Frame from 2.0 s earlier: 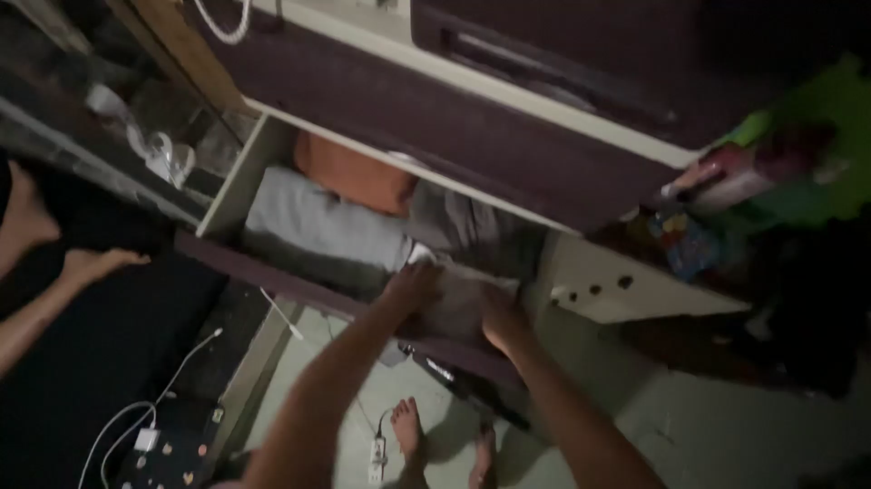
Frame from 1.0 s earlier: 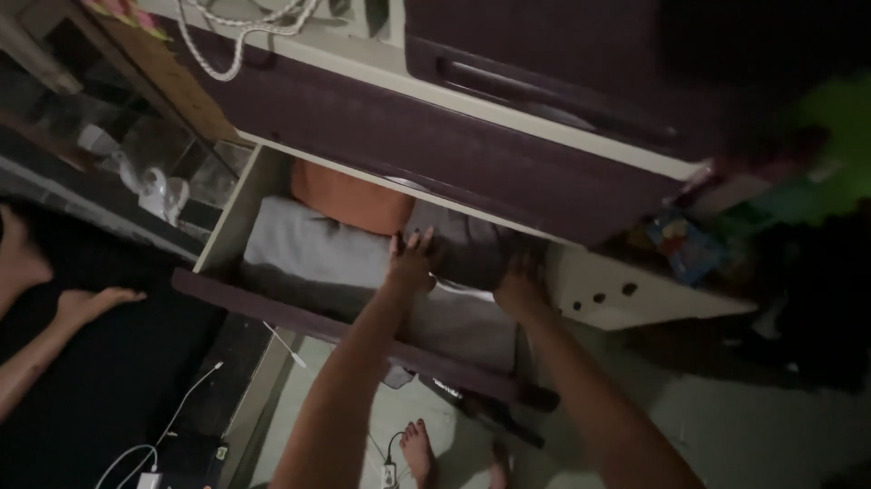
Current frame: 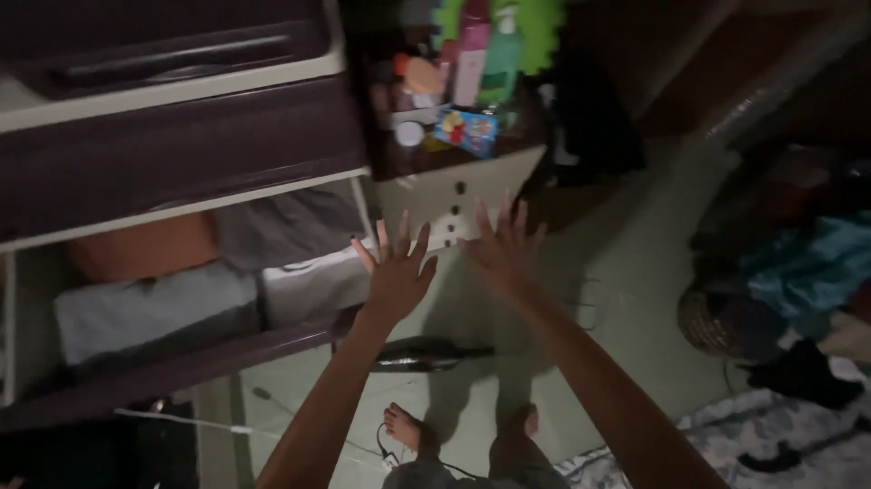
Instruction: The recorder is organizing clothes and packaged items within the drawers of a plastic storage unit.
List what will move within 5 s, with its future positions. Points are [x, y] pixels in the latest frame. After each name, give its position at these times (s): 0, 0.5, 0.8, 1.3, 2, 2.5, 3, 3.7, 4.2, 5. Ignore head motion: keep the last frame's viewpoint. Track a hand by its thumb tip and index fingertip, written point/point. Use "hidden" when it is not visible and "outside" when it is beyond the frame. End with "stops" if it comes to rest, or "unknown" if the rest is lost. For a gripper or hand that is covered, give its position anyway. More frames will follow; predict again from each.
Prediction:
left hand: [432, 263]/[425, 227] [569, 277]/[564, 240] [624, 288]/[623, 248] [633, 293]/[636, 259] [610, 287]/[613, 255] [582, 290]/[580, 256] [545, 293]/[536, 257] [397, 319]/[376, 288] [287, 387]/[251, 368] [269, 416]/[201, 397]
right hand: [458, 248]/[476, 203] [610, 278]/[636, 241] [668, 304]/[704, 270] [691, 319]/[723, 294] [672, 307]/[698, 281] [640, 305]/[652, 278] [592, 293]/[602, 259] [443, 301]/[435, 266] [351, 348]/[328, 313] [305, 367]/[275, 335]

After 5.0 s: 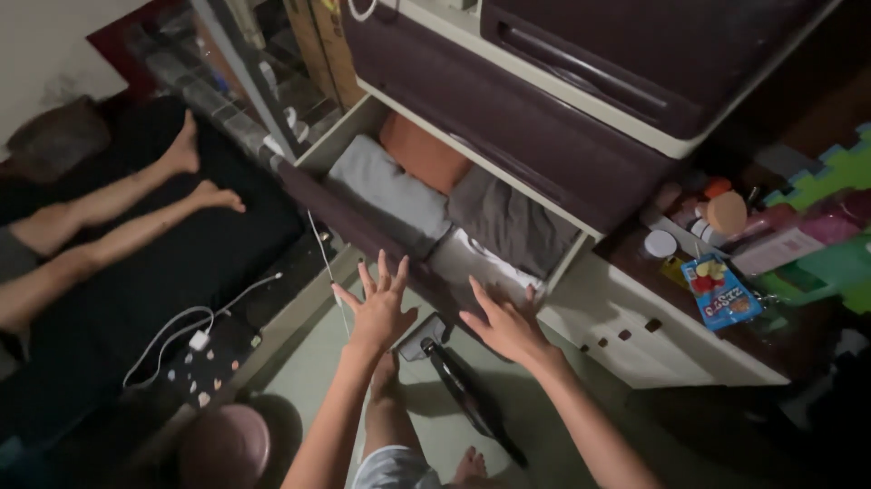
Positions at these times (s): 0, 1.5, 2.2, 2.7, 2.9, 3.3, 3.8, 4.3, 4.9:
purple drawer of folded plain clothes: [395, 258] [388, 211] [399, 214] [410, 202] [419, 180] [433, 183] [461, 170] [468, 168] [432, 193]
left hand: [415, 313]/[404, 259] [365, 215]/[377, 192] [378, 214]/[388, 190] [386, 201]/[394, 178] [398, 174]/[387, 122] [405, 169]/[353, 137] [438, 163]/[385, 125] [444, 158]/[393, 120] [423, 116]/[437, 138]
right hand: [466, 315]/[474, 276] [443, 276]/[462, 256] [459, 278]/[472, 255] [473, 251]/[481, 229] [478, 241]/[496, 212] [512, 242]/[591, 271] [540, 222]/[612, 248] [552, 219]/[620, 234] [578, 242]/[621, 235]

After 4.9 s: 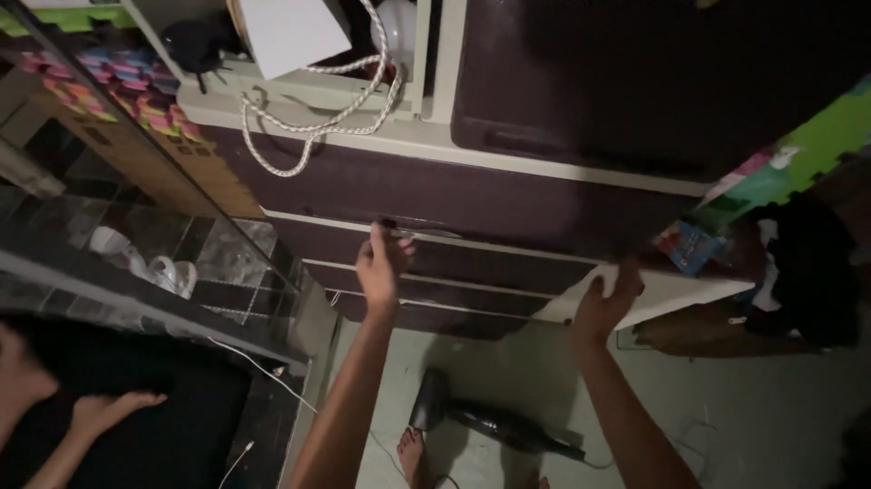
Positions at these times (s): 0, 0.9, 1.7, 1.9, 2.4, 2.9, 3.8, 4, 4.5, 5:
purple drawer of patterned clothes: [442, 201] [444, 234] [439, 264] [439, 264] [438, 241] [455, 198] [432, 179] stops
left hand: [375, 226]/[392, 235] [393, 233]/[424, 229] [377, 298]/[378, 290] [331, 285]/[274, 271] [323, 209]/[259, 194] [346, 144]/[285, 133] [362, 190]/[320, 171] [400, 249]/[377, 224] [521, 316]/[517, 292] [608, 347]/[601, 314]
right hand: [594, 277]/[630, 254] [633, 247]/[667, 223] [625, 298]/[703, 275] [605, 286]/[717, 278] [571, 268]/[630, 235] [581, 207]/[623, 176] [560, 266]/[591, 235] [550, 318]/[538, 296] [568, 355]/[576, 311] [641, 358]/[658, 316]

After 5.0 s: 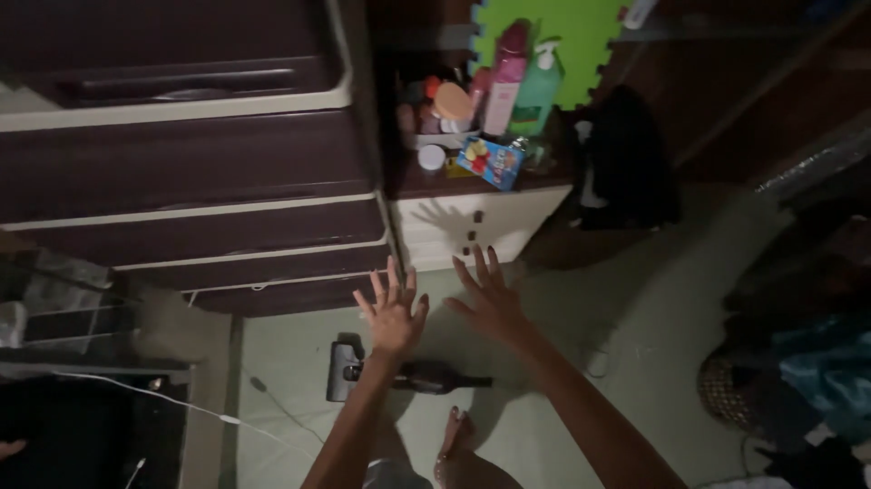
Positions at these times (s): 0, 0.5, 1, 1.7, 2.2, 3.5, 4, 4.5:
white drawer of assorted items: [471, 235] [471, 235] [471, 235] [471, 235] [471, 235] [476, 215] [481, 232] [480, 229]
left hand: [424, 302]/[412, 272] [463, 278]/[453, 244] [477, 267]/[470, 235] [500, 261]/[487, 237] [478, 264]/[467, 249] [476, 245]/[450, 234] [469, 253]/[455, 240] [464, 254]/[452, 247]
right hand: [447, 304]/[455, 260] [497, 274]/[511, 234] [502, 267]/[522, 230] [507, 254]/[513, 223] [496, 256]/[498, 247] [475, 224]/[484, 225] [481, 245]/[490, 248] [479, 243]/[484, 237]

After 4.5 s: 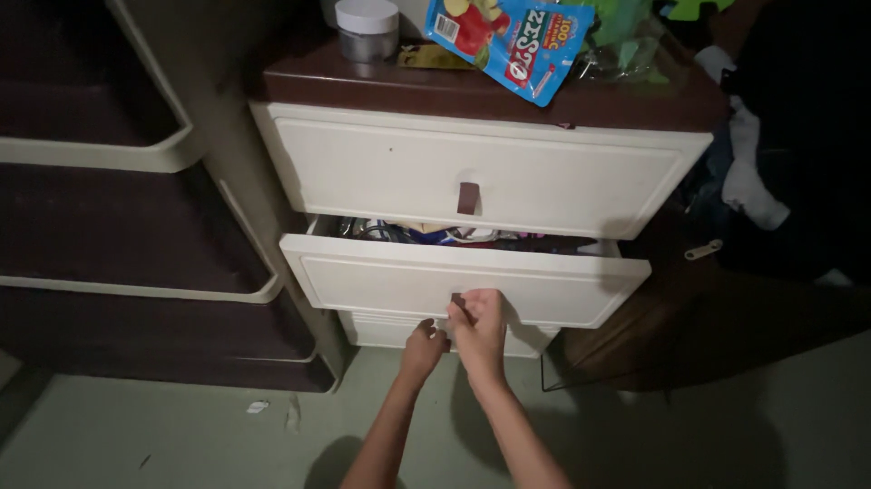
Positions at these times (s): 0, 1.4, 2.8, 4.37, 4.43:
white drawer of assorted items: [460, 283] [483, 293] stops
white drawer of packaged clothes: [446, 326] [441, 320] [429, 371] [445, 416] [445, 416]
left hand: [442, 333]/[429, 319] [441, 330]/[442, 328] [431, 389]/[426, 390] unknown
right hand: [452, 307]/[466, 298] [453, 344]/[474, 301] [435, 389]/[450, 360] [469, 391]/[482, 358] [490, 371]/[500, 341]

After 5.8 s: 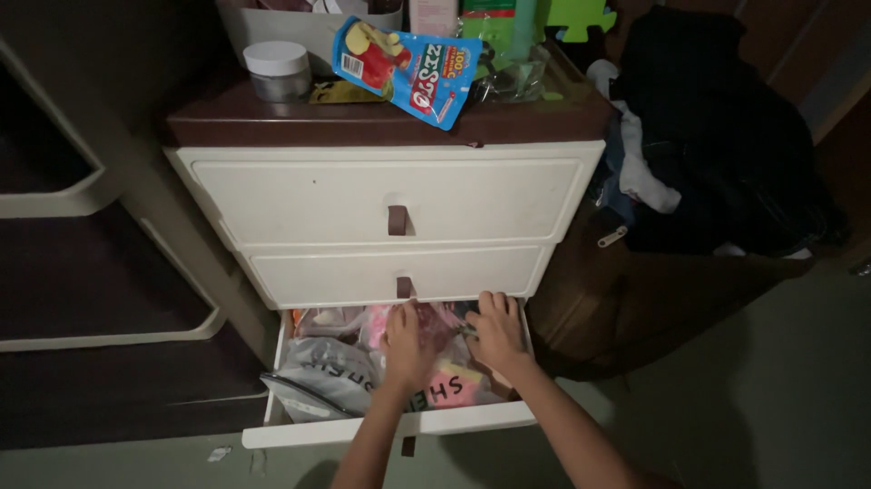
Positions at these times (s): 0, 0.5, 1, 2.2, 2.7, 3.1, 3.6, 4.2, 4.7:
SHEIN bag with multicolored garment: [442, 383] [446, 380] [450, 381] [443, 391] [504, 391] [467, 364] [440, 395] [432, 445] [435, 465]
left hand: [433, 341]/[411, 300] [440, 319]/[433, 313] [458, 401]/[458, 347] [462, 394]/[463, 355] outside/[439, 480] outside unknown
right hand: [470, 338]/[471, 322] [482, 341]/[479, 326] [489, 352]/[500, 337] [488, 425]/[475, 374] [559, 403]/[552, 381] [511, 381]/[503, 349] [494, 413]/[487, 372] [489, 462]/[478, 429] outside/[498, 487]

